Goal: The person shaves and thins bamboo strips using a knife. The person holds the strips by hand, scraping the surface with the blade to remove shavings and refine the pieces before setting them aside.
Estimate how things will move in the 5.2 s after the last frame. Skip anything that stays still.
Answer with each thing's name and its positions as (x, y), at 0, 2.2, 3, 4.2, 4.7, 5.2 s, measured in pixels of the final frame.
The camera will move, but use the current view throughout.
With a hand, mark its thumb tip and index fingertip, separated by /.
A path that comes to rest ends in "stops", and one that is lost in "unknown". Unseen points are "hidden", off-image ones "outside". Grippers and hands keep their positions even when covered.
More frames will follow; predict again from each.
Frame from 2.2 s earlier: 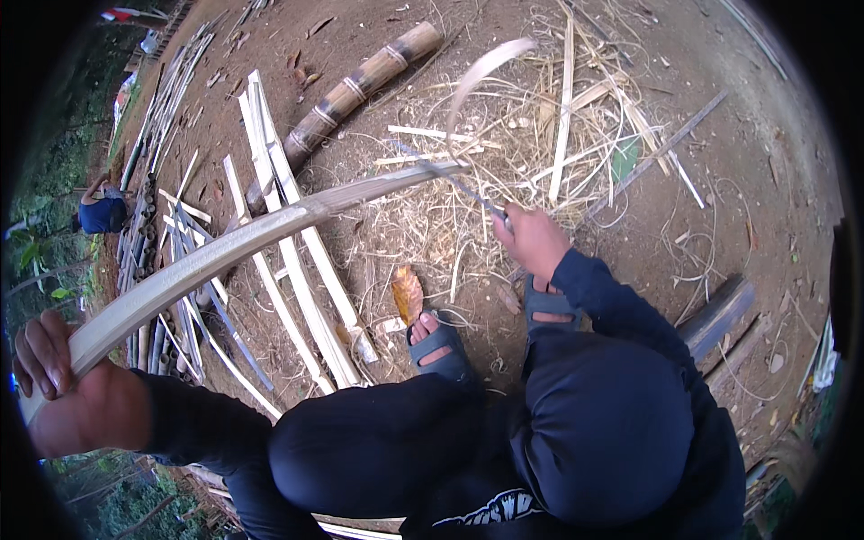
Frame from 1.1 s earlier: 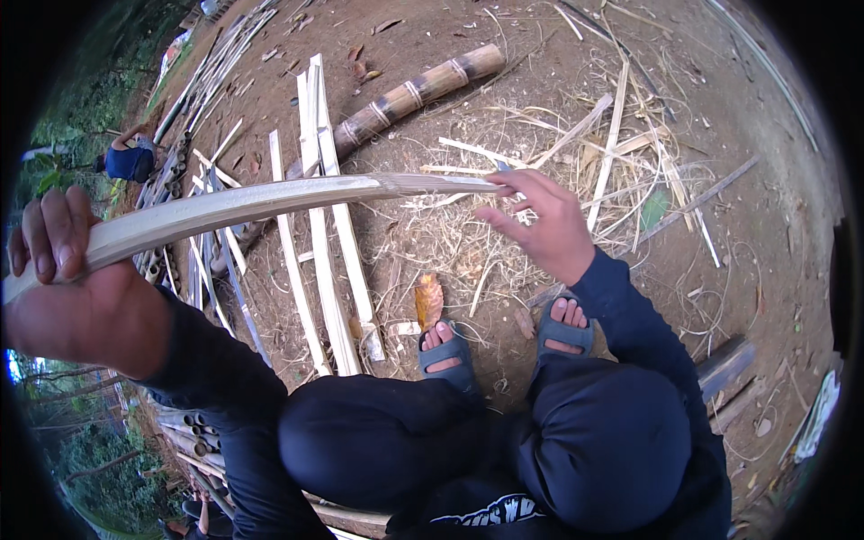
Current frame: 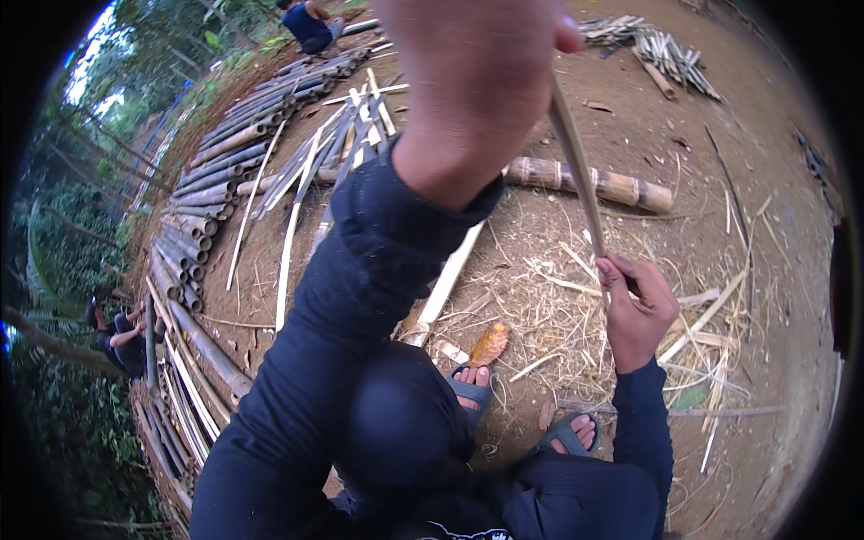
long knife: (650, 323) (650, 323) (650, 323) (650, 323) (616, 351) (697, 334)
bamboo strip with dark back: (578, 169) (525, 171) (633, 298) (499, 173) (495, 144) (473, 79)
right hand: (604, 264)/(611, 253) (545, 300)/(569, 281) (644, 281)/(636, 282) (592, 331)/(605, 327) (601, 397)/(622, 392) (698, 389)/(703, 398)

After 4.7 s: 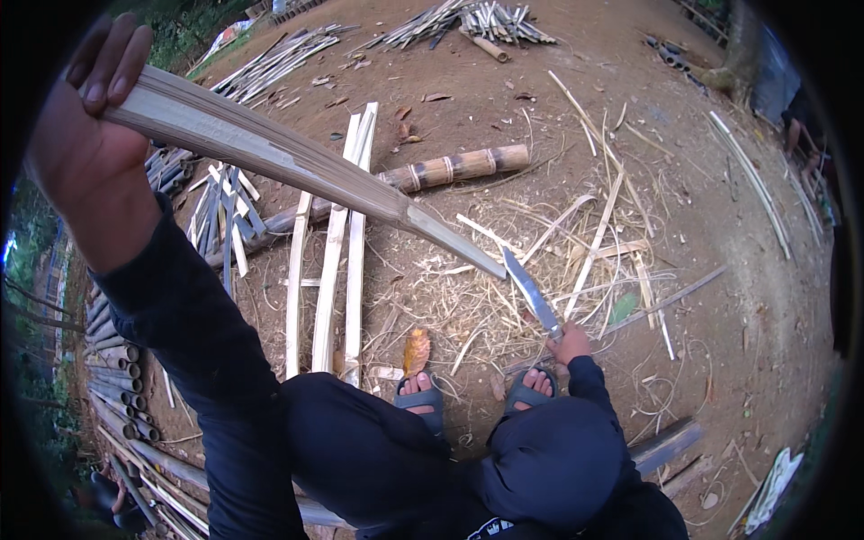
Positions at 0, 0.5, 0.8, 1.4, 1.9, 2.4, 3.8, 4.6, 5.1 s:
long knife: (536, 300) (588, 244) (764, 262) (499, 263) (506, 298) (447, 232) (486, 265) (494, 259) (520, 290)
bamboo strip with dark back: (337, 182) (289, 156) (265, 225) (324, 223) (370, 172) (339, 162) (366, 162) (272, 193) (323, 188)
right hand: (548, 343)/(565, 331) (621, 297)/(632, 302) (701, 365)/(672, 343) (505, 348)/(504, 355) (508, 339)/(517, 352) (477, 330)/(486, 339) (488, 326)/(499, 331) (504, 313)/(512, 320) (525, 320)/(533, 329)

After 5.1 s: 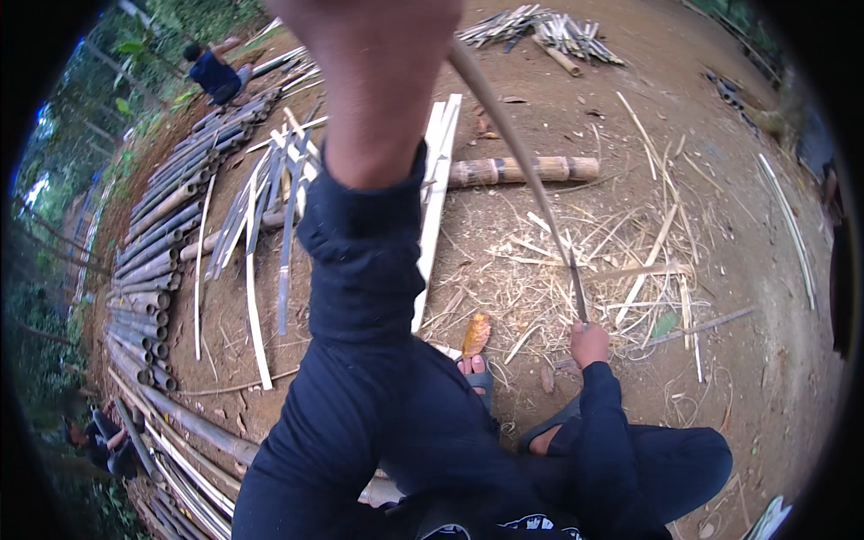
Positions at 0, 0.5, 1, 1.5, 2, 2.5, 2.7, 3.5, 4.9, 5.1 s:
long knife: (578, 290) (574, 291) (559, 288) (568, 320) (567, 325) (562, 334) stops
bamboo strip with dark back: (520, 155) (473, 165) (427, 131) (344, 281) (334, 339) (291, 307) (397, 196) (543, 224) (476, 296) (419, 270)
right hand: (578, 319)/(583, 328) (566, 325)/(568, 333) (556, 327)/(559, 341) (557, 350)/(564, 360) (553, 351)/(563, 356) (504, 273)/(530, 231) (456, 239)/(483, 197) (652, 182)/(599, 148) (535, 263)/(521, 262) (493, 247)/(483, 250)

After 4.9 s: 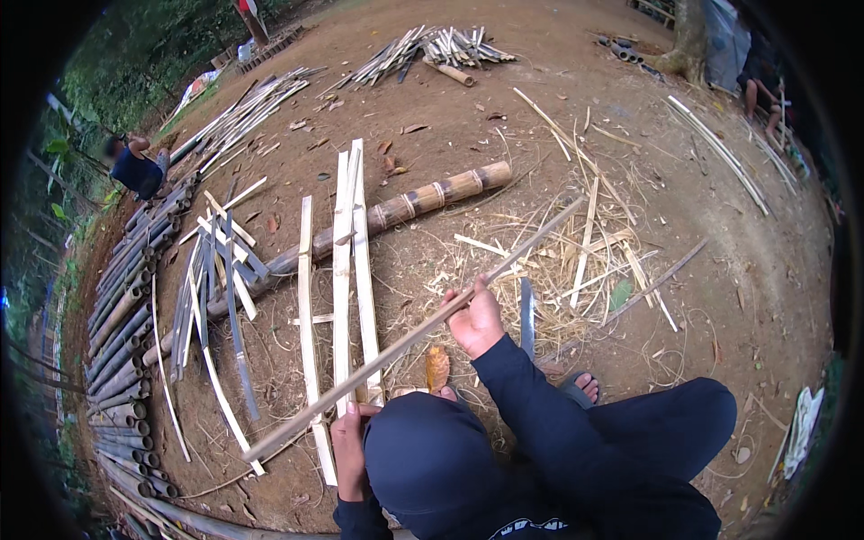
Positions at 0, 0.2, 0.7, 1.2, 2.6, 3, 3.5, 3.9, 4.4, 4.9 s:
long knife: (527, 321) (527, 321) (527, 321) (527, 322) (500, 305) (492, 302) (430, 313) (513, 303) (497, 300) (522, 301)
bamboo strip with dark back: (425, 328) (364, 318) (349, 254) (374, 226) (405, 319) (394, 334) (378, 343) (377, 341) (359, 353) (250, 369)
left hand: (347, 403)/(375, 410) (300, 422)/(299, 367) (105, 212)/(174, 209) (185, 95)/(254, 121) (156, 302)/(247, 387) (165, 342)/(233, 402) (147, 358)/(199, 408) (168, 342)/(209, 392) (153, 370)/(196, 408) (96, 474)/(127, 493)
right hand: (477, 278)/(463, 282) (429, 276)/(420, 282) (496, 353)/(515, 344) (512, 347)/(523, 350) (503, 348)/(509, 351) (507, 346)/(508, 349) (473, 354)/(478, 353) (523, 338)/(526, 343) (513, 330)/(518, 329) (540, 334)/(547, 333)

